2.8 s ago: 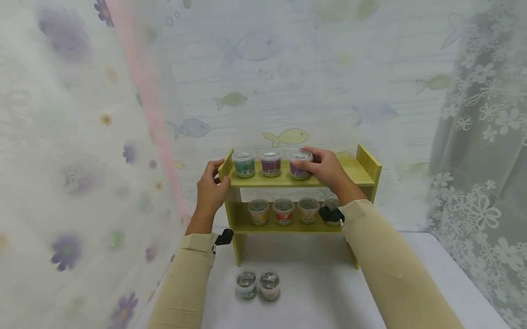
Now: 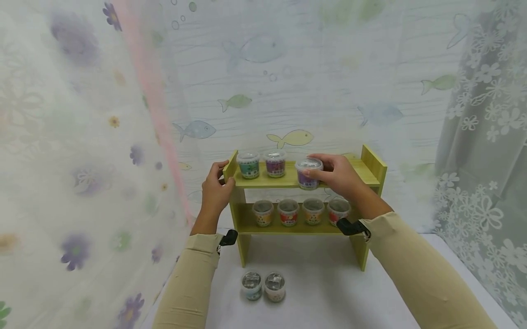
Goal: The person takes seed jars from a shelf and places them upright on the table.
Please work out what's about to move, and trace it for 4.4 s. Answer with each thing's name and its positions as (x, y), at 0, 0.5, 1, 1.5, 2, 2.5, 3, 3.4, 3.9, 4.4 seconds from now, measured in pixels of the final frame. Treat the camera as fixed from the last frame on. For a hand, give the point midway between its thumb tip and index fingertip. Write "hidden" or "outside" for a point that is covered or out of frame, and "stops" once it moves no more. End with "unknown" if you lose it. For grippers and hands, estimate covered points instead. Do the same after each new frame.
seed jar with light purple label: (309, 174) (311, 179) (311, 199) (308, 221) (307, 237) (303, 252) (302, 267) (302, 278) (300, 283) (299, 284)
right hand: (302, 164) (306, 170) (305, 192) (303, 217) (302, 233) (299, 248) (298, 264) (296, 273) (295, 278) (294, 280)

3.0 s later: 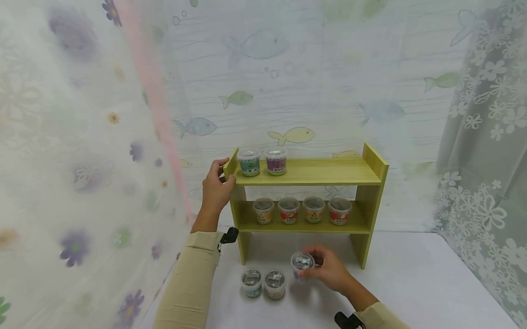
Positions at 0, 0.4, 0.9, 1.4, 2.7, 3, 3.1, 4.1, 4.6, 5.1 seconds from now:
seed jar with light purple label: (302, 266) (301, 276) (300, 281) (299, 282) stops
right hand: (298, 263) (296, 271) (295, 276) (294, 278) (293, 279) (292, 280) (293, 280) (293, 279) (289, 262) (282, 243)

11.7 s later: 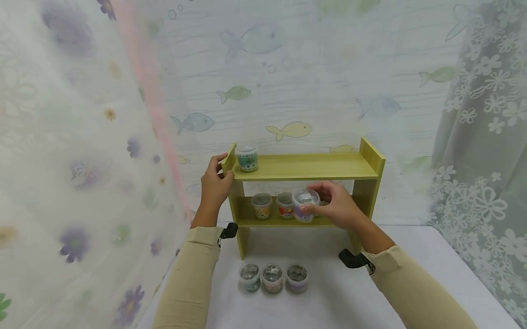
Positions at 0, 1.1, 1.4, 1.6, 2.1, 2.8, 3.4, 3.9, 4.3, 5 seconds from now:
seed jar with purple label: (306, 205) (317, 241) (320, 250) (322, 255) (324, 266) (324, 276) (323, 279) stops
right hand: (302, 200) (313, 237) (317, 245) (319, 251) (321, 262) (321, 271) (320, 275) (318, 275) (318, 276) (316, 258)

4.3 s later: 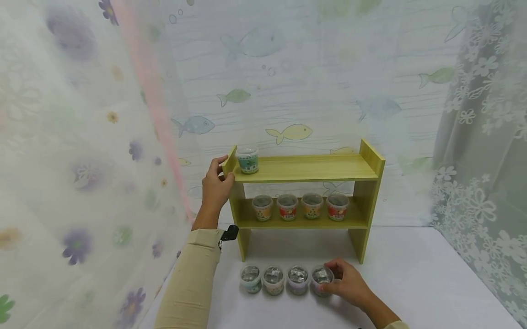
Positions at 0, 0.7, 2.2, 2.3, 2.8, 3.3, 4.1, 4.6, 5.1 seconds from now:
right hand: (319, 277) (317, 259) (294, 221) (293, 219) (283, 201) (271, 182) (247, 157) (244, 159) (249, 157)

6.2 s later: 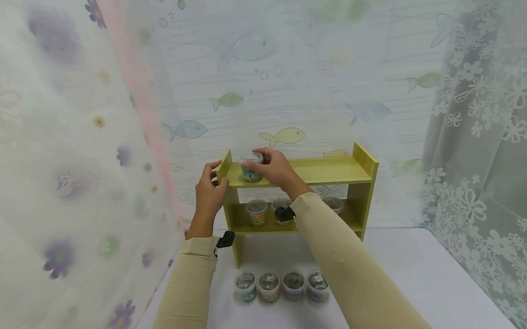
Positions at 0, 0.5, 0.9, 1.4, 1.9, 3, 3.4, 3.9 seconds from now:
seed jar with teal label: (251, 168) (253, 168) (255, 169) (258, 171) (263, 172) (288, 176) (300, 198) (318, 218)
right hand: (246, 157) (247, 158) (250, 159) (253, 162) (259, 164) (282, 168) (295, 190) (314, 212)

